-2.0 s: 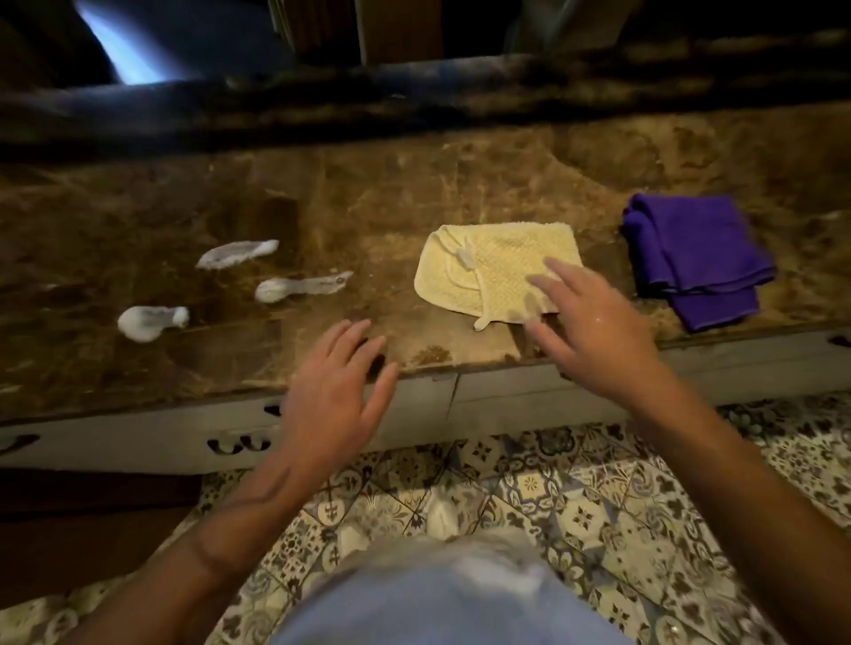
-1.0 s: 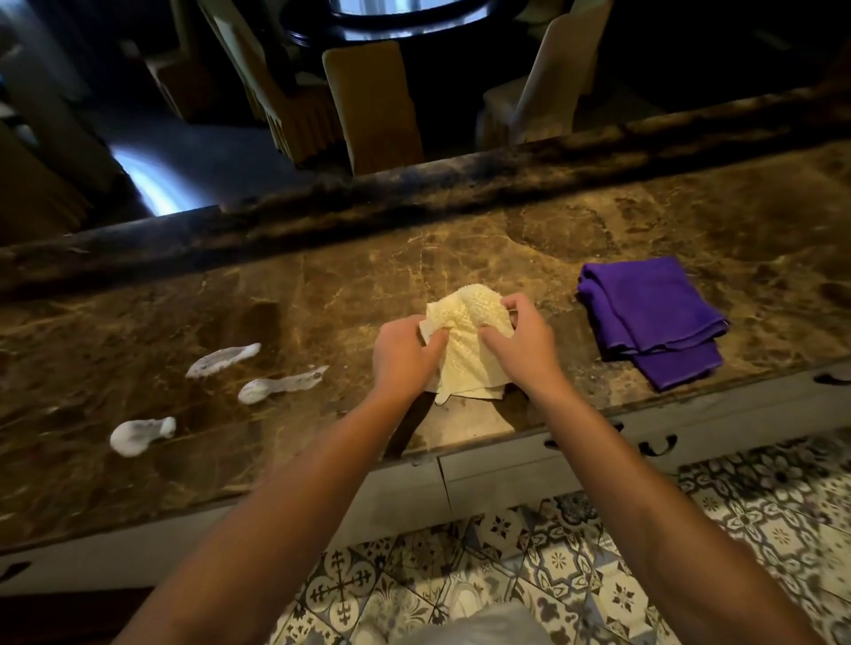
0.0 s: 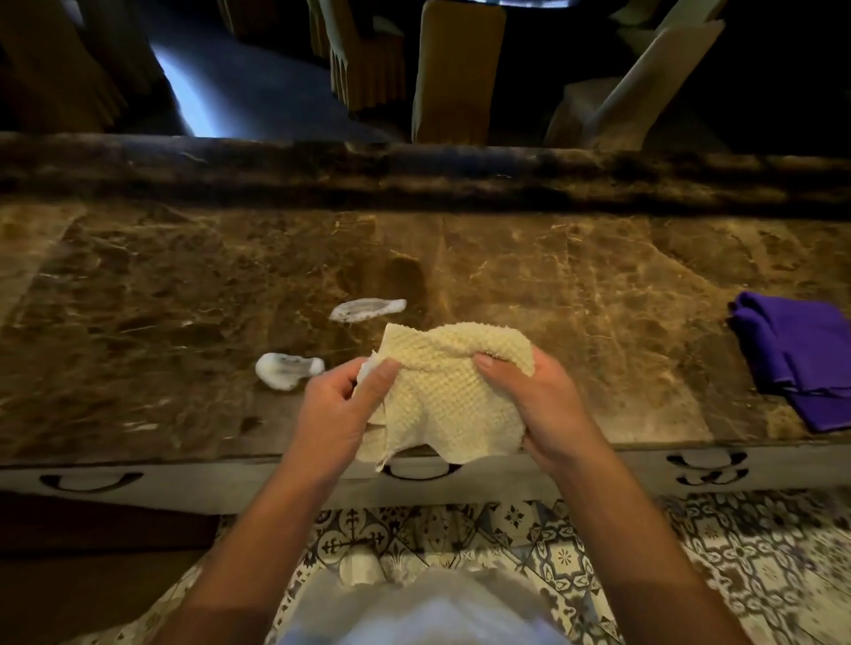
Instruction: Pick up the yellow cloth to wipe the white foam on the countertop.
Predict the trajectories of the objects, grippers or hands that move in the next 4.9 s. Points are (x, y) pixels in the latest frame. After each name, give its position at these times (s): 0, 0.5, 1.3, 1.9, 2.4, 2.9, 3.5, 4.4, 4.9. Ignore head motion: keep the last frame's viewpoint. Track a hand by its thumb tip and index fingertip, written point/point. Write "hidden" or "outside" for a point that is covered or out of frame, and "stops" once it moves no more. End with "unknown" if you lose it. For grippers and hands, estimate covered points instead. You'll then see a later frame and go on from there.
yellow cloth: (448, 392) (413, 370) (501, 331) (470, 267) (455, 386) (442, 277) (423, 362) (395, 345) (372, 343)
left hand: (393, 363)/(411, 371) (336, 353)/(343, 347) (264, 278)/(240, 254) (263, 276)/(239, 252) (259, 279)/(236, 253) (260, 279)/(236, 253) (260, 280)/(237, 253) (249, 287)/(229, 252) (201, 310)/(177, 281)
right hand: (479, 364)/(470, 340) (442, 342)/(442, 322) (465, 338)/(474, 309) (435, 268)/(445, 246) (415, 386)/(438, 350) (409, 272)/(430, 250) (385, 367)/(404, 332) (361, 351)/(370, 318) (326, 376)/(352, 334)

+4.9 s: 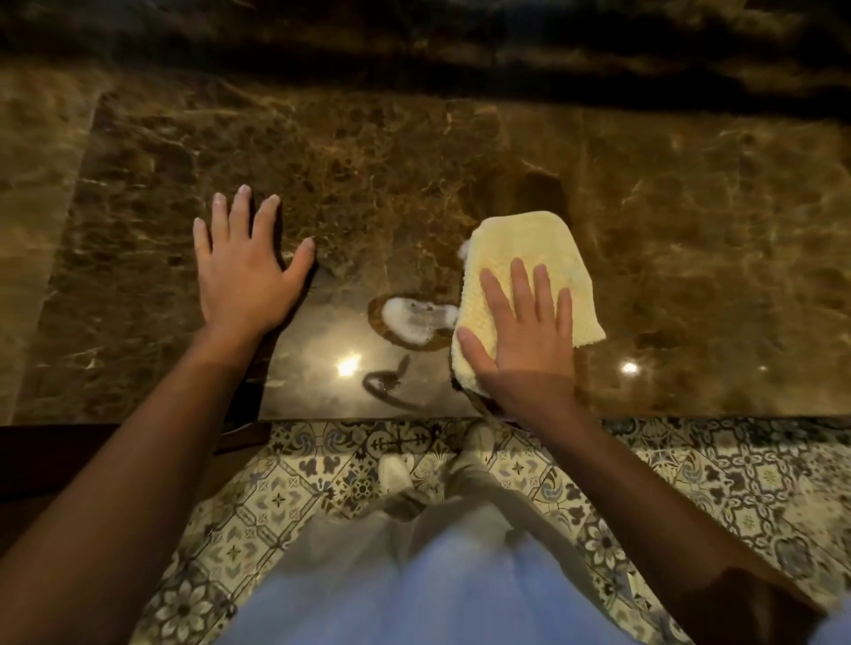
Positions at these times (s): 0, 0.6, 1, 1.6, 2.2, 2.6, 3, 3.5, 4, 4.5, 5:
yellow cloth: (525, 293) (502, 194) (559, 345) (450, 274) (531, 181) (411, 198) (436, 286) (395, 335) (471, 321) (552, 289) (438, 224)
left hand: (306, 240)/(267, 197) (305, 240)/(266, 199) (303, 241)/(266, 200) (299, 244)/(268, 204) (282, 254)/(249, 206) (280, 254)/(249, 207) (280, 254)/(251, 208) (276, 252)/(247, 210) stops
right hand: (467, 329)/(490, 276) (471, 228)/(471, 196) (511, 376)/(524, 332) (393, 309)/(417, 255) (488, 198)/(524, 160) (417, 235)/(400, 202) (469, 307)/(458, 260) (411, 378)/(402, 335) (426, 365)/(453, 306) (507, 320)/(529, 271) (410, 271)/(408, 226)

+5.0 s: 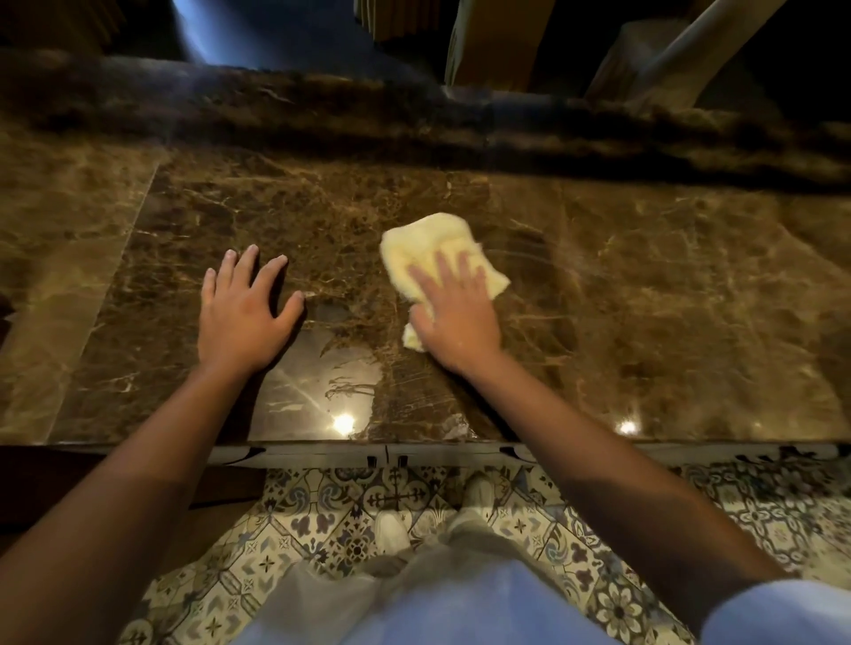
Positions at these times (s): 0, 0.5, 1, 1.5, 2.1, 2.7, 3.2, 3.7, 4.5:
yellow cloth: (440, 269) (621, 313) (437, 270) (611, 266) (404, 328) (600, 346) (457, 340) (547, 317) (438, 418)
right hand: (416, 308)/(414, 271) (582, 337)/(607, 298) (428, 312)/(417, 272) (619, 294)/(610, 265) (430, 367)/(397, 350) (576, 375)/(568, 343) (487, 342)/(478, 325) (502, 322)/(507, 290) (420, 441)/(394, 424)

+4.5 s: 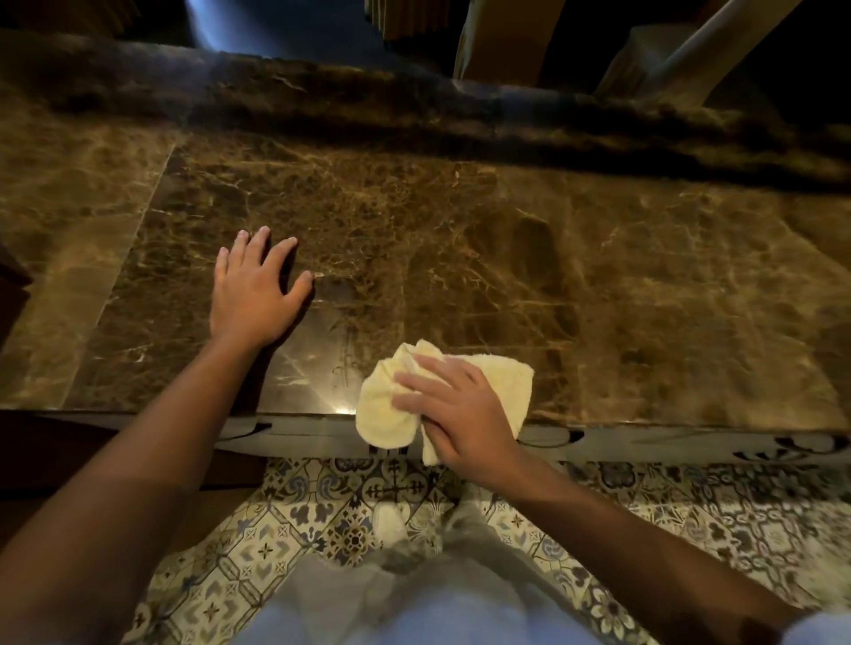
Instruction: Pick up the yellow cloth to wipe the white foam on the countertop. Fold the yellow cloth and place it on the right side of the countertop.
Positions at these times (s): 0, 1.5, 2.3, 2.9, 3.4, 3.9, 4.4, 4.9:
yellow cloth: (441, 396) (603, 361) outside outside outside outside (825, 330) (826, 329)
left hand: (305, 272)/(285, 238) (576, 363)/(552, 342) outside outside outside outside (787, 298)/(750, 310) (778, 301)/(728, 284)
right hand: (424, 417)/(399, 401) (628, 340)/(633, 318) outside/(847, 386) outside outside outside outside/(845, 323) outside

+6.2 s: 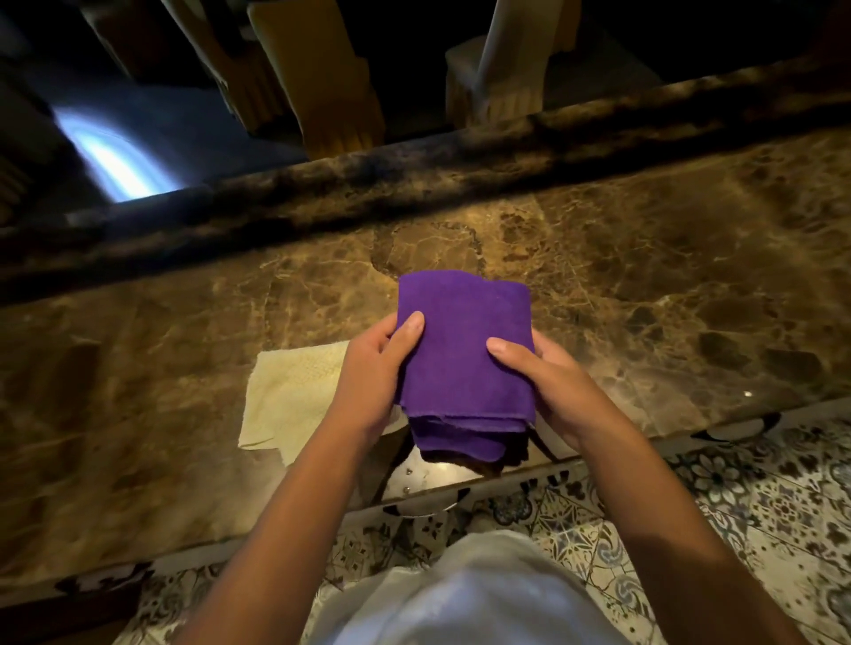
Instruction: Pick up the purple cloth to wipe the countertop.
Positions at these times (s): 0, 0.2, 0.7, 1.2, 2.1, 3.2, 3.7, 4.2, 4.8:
purple cloth: (465, 359) (409, 395) (73, 579) outside outside (111, 344) (51, 451) (59, 436) outside
left hand: (424, 317)/(441, 319) (354, 358)/(378, 366) outside outside outside outside outside outside outside
right hand: (490, 345)/(478, 326) (419, 373)/(405, 372) (27, 573)/(32, 560) outside outside (43, 366)/(83, 329) outside/(18, 438) outside/(23, 420) outside

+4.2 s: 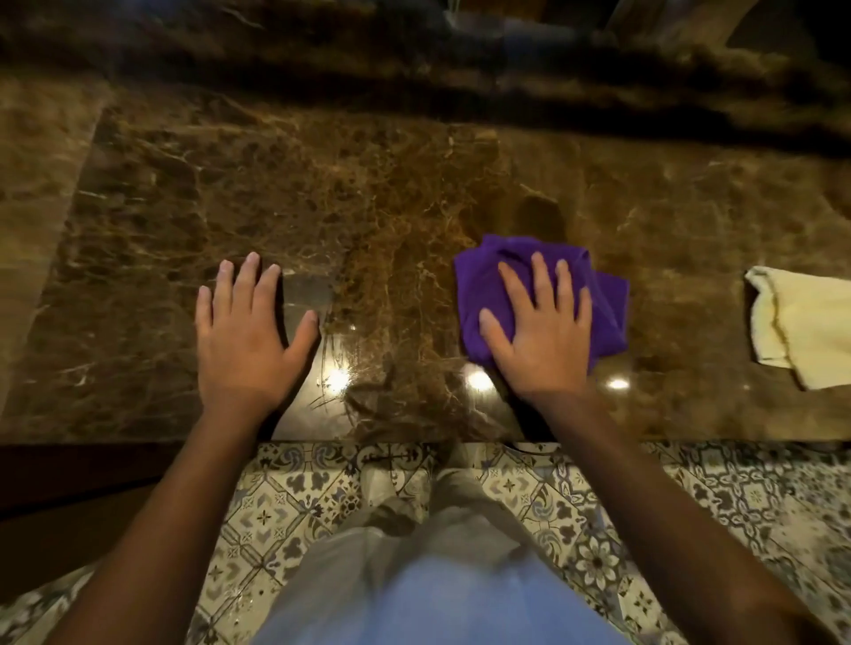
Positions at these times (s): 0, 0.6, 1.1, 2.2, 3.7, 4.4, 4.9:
purple cloth: (539, 299) (426, 175) (500, 386) (464, 329) (386, 392) (352, 267) (595, 412)
left hand: (308, 311)/(267, 268) (302, 309)/(268, 268) (301, 315)/(265, 272) (299, 311)/(266, 271) (187, 341)/(176, 292) (186, 341)/(173, 293) (239, 319)/(222, 273)
right hand: (486, 315)/(508, 272) (394, 200)/(384, 177) (461, 425)/(455, 369) (422, 359)/(430, 309) (306, 416)/(352, 360) (284, 296)/(308, 245) (533, 404)/(571, 366)

